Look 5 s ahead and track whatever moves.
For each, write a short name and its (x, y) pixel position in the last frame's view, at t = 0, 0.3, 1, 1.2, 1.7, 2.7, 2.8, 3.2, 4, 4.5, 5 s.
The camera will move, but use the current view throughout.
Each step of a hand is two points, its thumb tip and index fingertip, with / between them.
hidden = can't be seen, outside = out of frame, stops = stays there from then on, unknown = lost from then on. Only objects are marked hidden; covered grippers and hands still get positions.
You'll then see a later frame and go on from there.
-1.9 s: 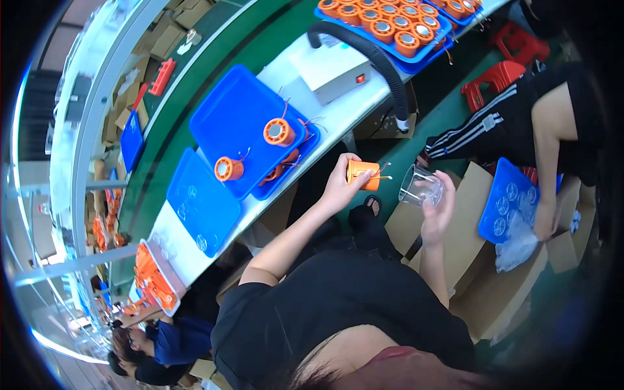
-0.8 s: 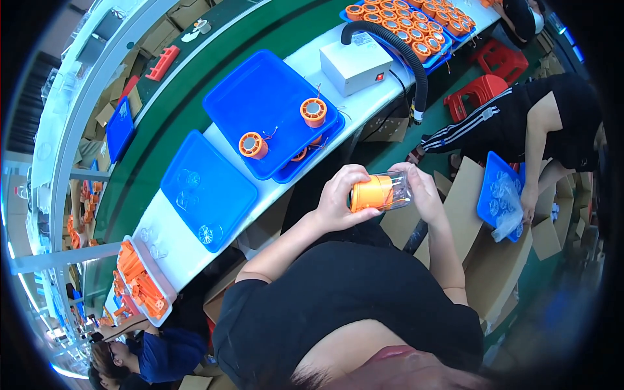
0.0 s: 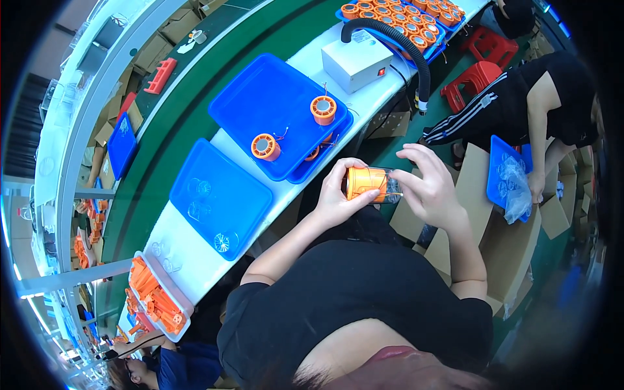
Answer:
orange cylindrical housing with wires: (367, 184) (359, 191) (366, 182) (375, 183) (390, 185) (363, 182) (345, 180) (248, 198) (166, 135) (154, 165) (154, 165)
clear plastic cup cover: (387, 185) (378, 195) (389, 184) (395, 184) (405, 185) (373, 184) (356, 181) (260, 195) (167, 137) (156, 166) (156, 166)
orange cylindrical housing with wires: (324, 110) (324, 110) (324, 110) (324, 110) (324, 110) (324, 110) (324, 110) (324, 110) (324, 111) (323, 109) (234, 183)
left hand: (376, 197)/(362, 168) (373, 199)/(359, 174) (372, 182)/(363, 163) (373, 178)/(371, 161) (367, 177)/(382, 161) (339, 182)/(366, 146) (328, 181)/(353, 144) (284, 208)/(274, 151) (177, 130)/(169, 134) (184, 133)/(171, 133) (219, 191)/(226, 176)
right hand: (407, 184)/(400, 172) (392, 190)/(386, 183) (403, 199)/(401, 158) (398, 208)/(398, 162) (399, 207)/(396, 165) (374, 209)/(375, 164) (363, 207)/(363, 161) (307, 202)/(299, 158) (319, 125)/(324, 96) (311, 123)/(320, 96) (233, 188)/(208, 163)

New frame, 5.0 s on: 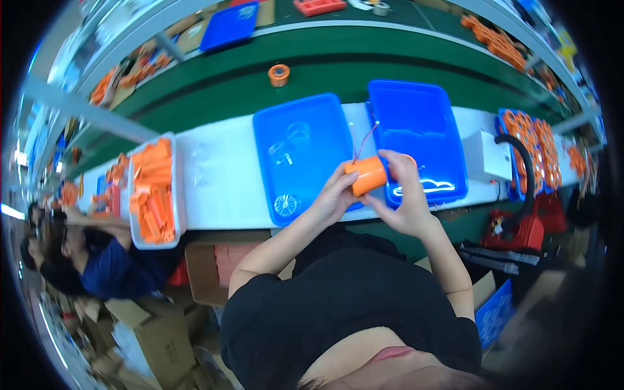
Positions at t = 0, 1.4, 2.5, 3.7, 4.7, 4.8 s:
orange cylindrical housing with wires: (367, 175) (420, 258) (436, 232) (455, 246) (450, 239) (450, 243)
clear plastic cup cover: (297, 134) (464, 250) (459, 235) (472, 281) (490, 285) (487, 289)
left hand: (353, 173)/(360, 162) (451, 241)/(448, 246) (441, 217)/(450, 229) (460, 235)/(459, 241) (459, 240)/(455, 229) (459, 243)/(455, 232)
right hand: (377, 187)/(385, 151) (468, 250)/(471, 229) (466, 235)/(459, 229) (482, 280)/(476, 274) (489, 290)/(500, 278) (481, 294)/(499, 284)

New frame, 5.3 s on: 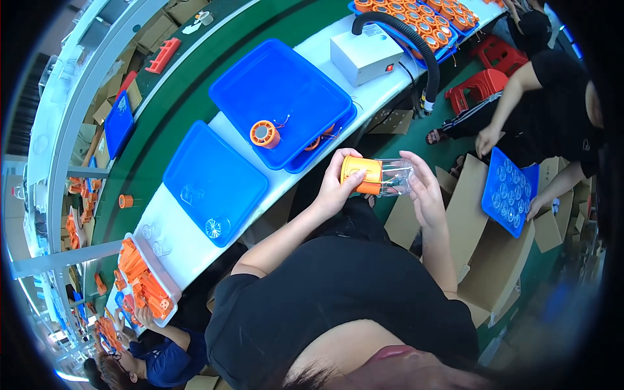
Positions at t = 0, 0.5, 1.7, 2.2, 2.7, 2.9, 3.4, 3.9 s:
orange cylindrical housing with wires: (362, 175) (352, 176) (366, 173) (342, 179) (303, 202) (293, 206) (290, 205) (292, 197)
clear plastic cup cover: (395, 177) (383, 176) (390, 174) (360, 178) (321, 200) (314, 201) (308, 201) (306, 193)
left hand: (363, 172)/(357, 157) (356, 181)/(347, 157) (378, 180)/(357, 160) (349, 178)/(335, 167) (304, 200)/(301, 187) (288, 201)/(289, 189) (283, 199)/(286, 189) (294, 197)/(284, 184)
right hand: (407, 175)/(404, 155) (396, 169)/(389, 152) (394, 177)/(395, 169) (367, 188)/(365, 180) (356, 187)/(352, 176) (340, 193)/(328, 188) (322, 210)/(320, 180) (317, 206)/(316, 183)

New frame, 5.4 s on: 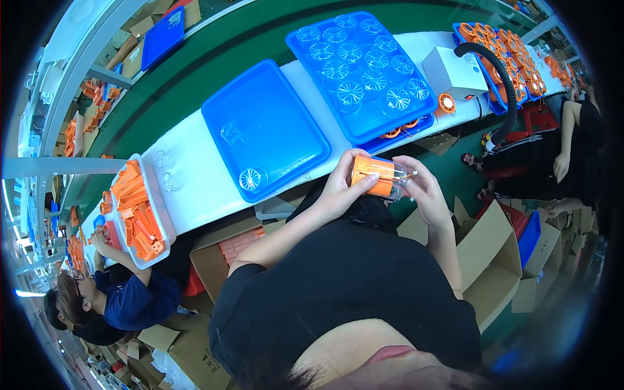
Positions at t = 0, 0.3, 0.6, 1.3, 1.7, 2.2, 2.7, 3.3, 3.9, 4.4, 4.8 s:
orange cylindrical housing with wires: (372, 176) (376, 176) (379, 178) (380, 175) (378, 172) (353, 161) (238, 56) (179, 95) stops
clear plastic cup cover: (393, 180) (394, 179) (392, 180) (391, 176) (388, 174) (363, 163) (242, 56) (181, 98) stops
orange cylindrical housing with wires: (446, 103) (446, 103) (446, 103) (446, 103) (446, 103) (446, 103) (446, 103) (446, 103) (444, 107) (455, 114) (361, 153)
left hand: (373, 173)/(371, 157) (358, 160)/(370, 151) (358, 170)/(371, 151) (359, 175)/(372, 150) (358, 178)/(370, 145) (361, 187)/(350, 141) (253, 61)/(235, 53) (252, 50)/(239, 37) (444, 117)/(446, 102) (454, 120)/(455, 103) (322, 148)/(355, 130)
right hand: (404, 183)/(397, 159) (399, 186)/(395, 157) (397, 186)/(390, 159) (397, 184)/(389, 157) (391, 181)/(386, 155) (365, 168)/(362, 147) (370, 131)/(369, 117) (533, 165)/(492, 98) (549, 248)/(545, 226) (521, 175)/(505, 157) (441, 114)/(414, 109)

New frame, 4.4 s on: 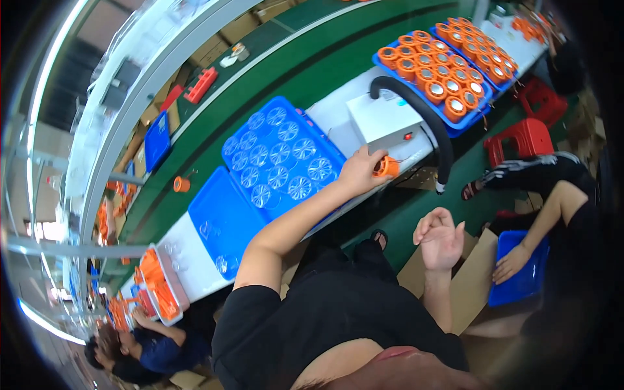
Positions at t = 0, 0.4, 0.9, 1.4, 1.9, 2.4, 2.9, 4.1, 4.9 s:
orange cylindrical housing with wires: (387, 168) (251, 253) (246, 297) (288, 271) (367, 266) (380, 236) (380, 231) (429, 224) (368, 221)
clear plastic cup cover: (224, 263) (224, 263) (226, 259) (302, 248) (409, 244) (435, 207) (417, 212) (458, 243) (428, 226)
left hand: (385, 176)/(384, 155) (228, 251)/(251, 233) (233, 292)/(243, 281) (302, 270)/(290, 237) (379, 243)/(384, 243) (370, 219)/(389, 228) (371, 213)/(390, 218) (427, 214)/(425, 212) (355, 213)/(371, 202)
right hand: (466, 222)/(436, 208) (316, 201)/(298, 201) (233, 260)/(220, 252) (299, 227)/(310, 240) (424, 237)/(405, 233) (443, 204)/(431, 200) (427, 202)/(418, 208) (472, 238)/(462, 234) (439, 217)/(430, 219)

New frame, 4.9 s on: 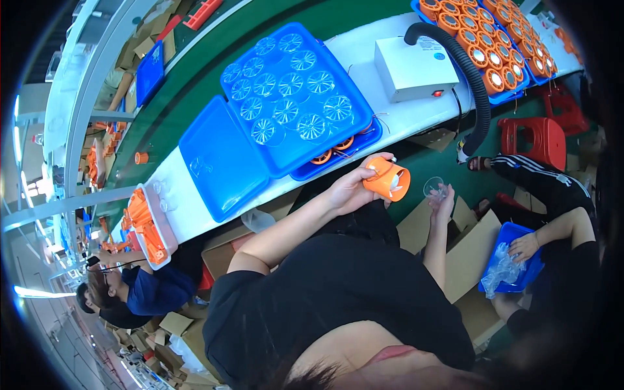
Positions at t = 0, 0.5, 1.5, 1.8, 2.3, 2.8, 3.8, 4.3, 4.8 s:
orange cylindrical housing with wires: (386, 179) (358, 185) (352, 221) (351, 208) (355, 209) (351, 207) (368, 220) (370, 229) (375, 228)
clear plastic cup cover: (436, 190) (371, 219) (373, 228) (370, 224) (373, 217) (374, 216) (387, 229) (383, 238) (388, 237)
left hand: (373, 167)/(390, 157) (361, 194)/(358, 164) (361, 243)/(352, 202) (361, 229)/(352, 190) (364, 226)/(353, 193) (358, 215)/(352, 188) (370, 224)/(367, 195) (378, 246)/(379, 207) (379, 237)/(381, 205)
right hand: (449, 184)/(438, 184) (367, 232)/(388, 211) (388, 221)/(393, 202) (384, 225)/(390, 202) (381, 219)/(378, 209) (387, 230)/(398, 208) (379, 245)/(397, 202) (383, 238)/(381, 227) (396, 236)/(388, 232)

